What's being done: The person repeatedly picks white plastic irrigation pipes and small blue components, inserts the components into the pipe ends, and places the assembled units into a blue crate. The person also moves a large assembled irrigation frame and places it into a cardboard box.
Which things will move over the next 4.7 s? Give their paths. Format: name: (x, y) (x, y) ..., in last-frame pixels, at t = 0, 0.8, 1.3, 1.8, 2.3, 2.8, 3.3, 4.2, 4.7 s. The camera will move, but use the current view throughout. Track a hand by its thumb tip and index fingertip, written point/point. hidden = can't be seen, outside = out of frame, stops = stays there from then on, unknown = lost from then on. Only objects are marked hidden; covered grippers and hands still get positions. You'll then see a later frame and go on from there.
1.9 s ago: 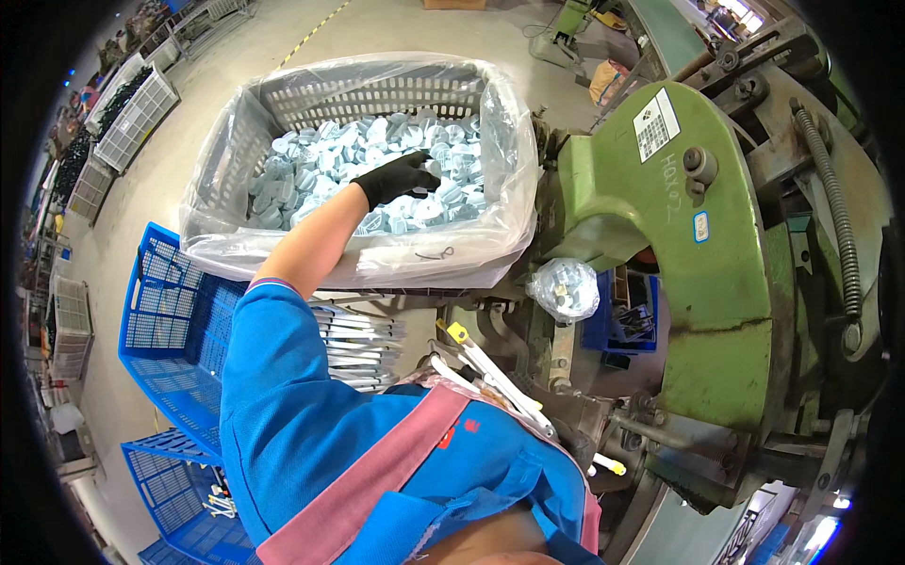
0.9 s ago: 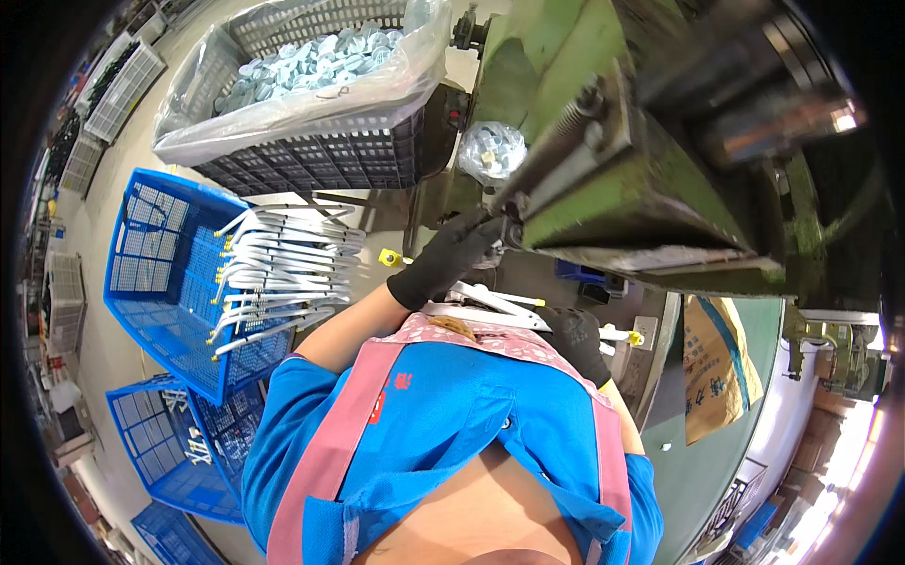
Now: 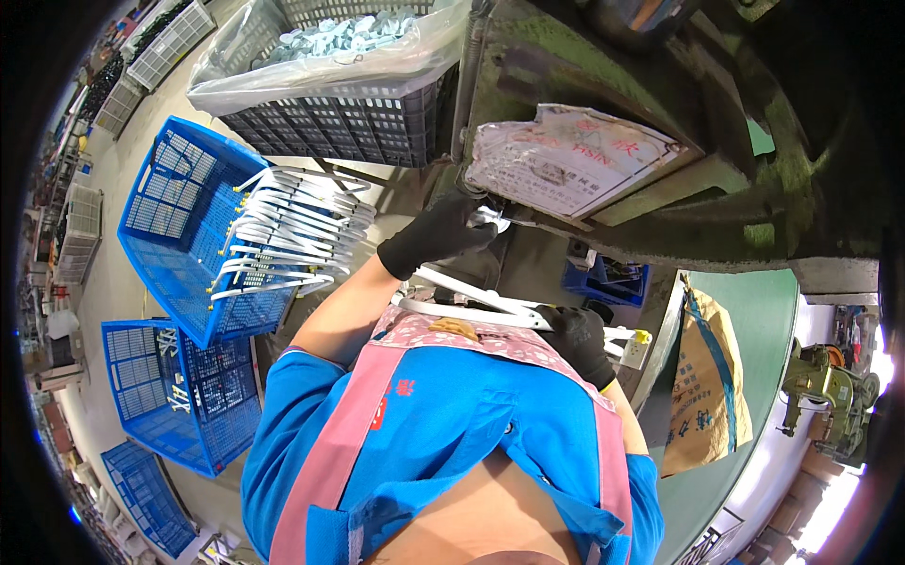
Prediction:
white tubular frame with yellow end caps: (495, 307) (491, 292) (459, 233) (459, 225) (458, 228) (465, 224) (466, 224) (497, 236) (498, 239)
left hand: (491, 236)/(491, 212) (466, 230)/(476, 204) (392, 219)/(393, 202) (390, 202)/(393, 183) (394, 197)/(396, 177) (397, 186)/(399, 170) (399, 184)/(399, 157) (498, 241)/(496, 192) (496, 245)/(496, 207)
right hand: (532, 332)/(539, 309) (526, 316)/(529, 288) (518, 259)/(507, 224) (513, 249)/(514, 220) (524, 238)/(519, 221) (503, 240)/(521, 216) (540, 253)/(531, 229) (525, 255)/(540, 237) (531, 256)/(545, 229)

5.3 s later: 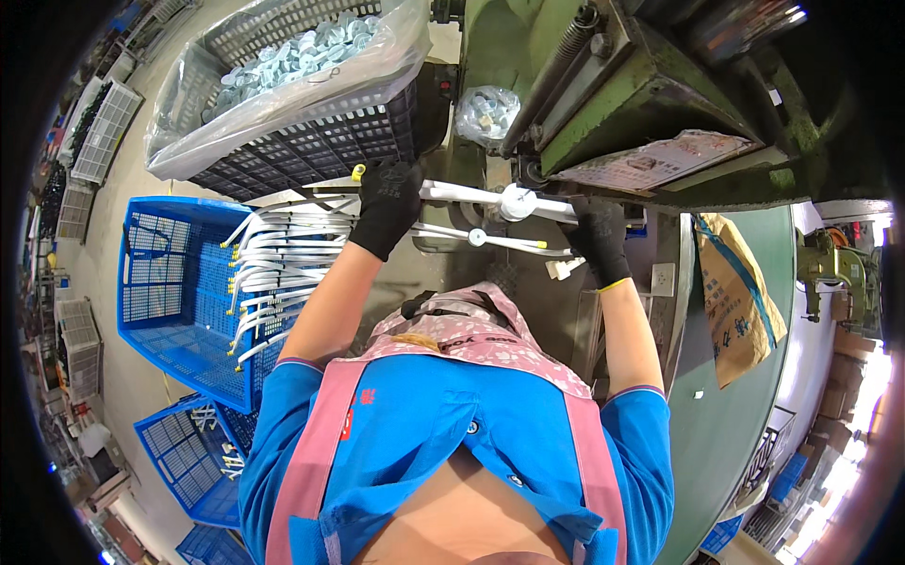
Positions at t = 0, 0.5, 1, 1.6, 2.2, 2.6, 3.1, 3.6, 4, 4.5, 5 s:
white tubular frame with yellow end caps: (492, 215) (493, 213) (496, 231) (446, 326) (318, 532) outside outside outside outside stops
small pale blue round plastic joint: (516, 203) (519, 203) (523, 225) (501, 312) (389, 523) outside outside outside outside outside outside
left hand: (415, 190)/(415, 176) (416, 185)/(417, 180) (406, 216)/(417, 195) (419, 386)/(410, 379) outside outside outside outside outside outside outside
right hand: (563, 217)/(571, 201) (565, 218)/(573, 201) (570, 249)/(575, 225) (523, 358)/(506, 354) (433, 556)/(407, 557) outside outside outside outside outside outside

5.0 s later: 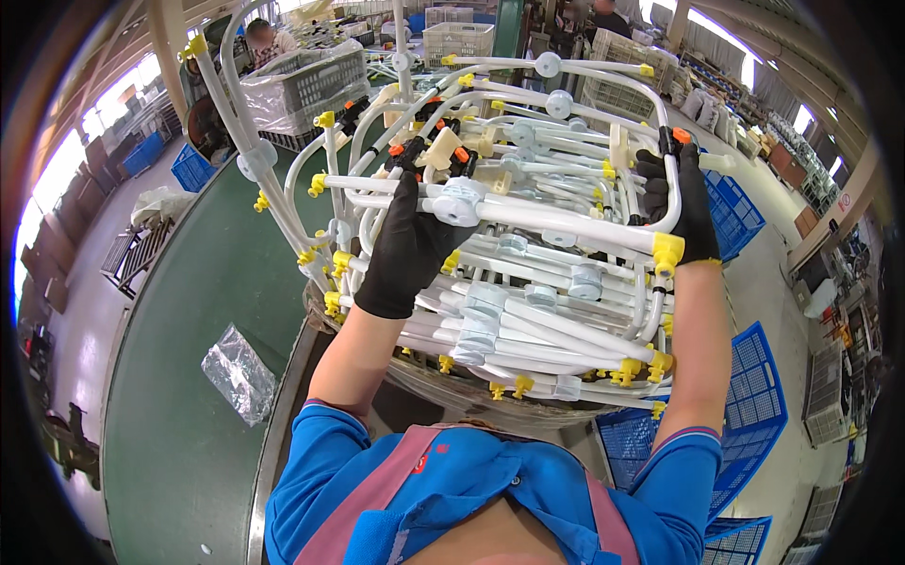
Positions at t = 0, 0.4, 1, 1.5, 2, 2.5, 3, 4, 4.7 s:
small pale blue round plastic joint: (458, 202) (483, 204) (490, 208) (486, 211) (490, 197) (483, 206) (501, 200) (501, 200) hidden
left hand: (410, 177)/(448, 167) (440, 233)/(455, 177) (435, 206)/(444, 162) (439, 110)/(423, 95) (442, 129)/(425, 104) (445, 130)/(436, 90) (458, 103)/(447, 67) (488, 224)/(521, 144) (612, 482)/(626, 471)
right hand: (689, 142)/(642, 157) (667, 156)/(637, 184) (652, 170)/(670, 192) (652, 190)/(681, 188) (642, 193)/(638, 181) (684, 207)/(679, 189) (708, 264)/(709, 251) (715, 279)/(695, 278) (623, 556)/(608, 549)

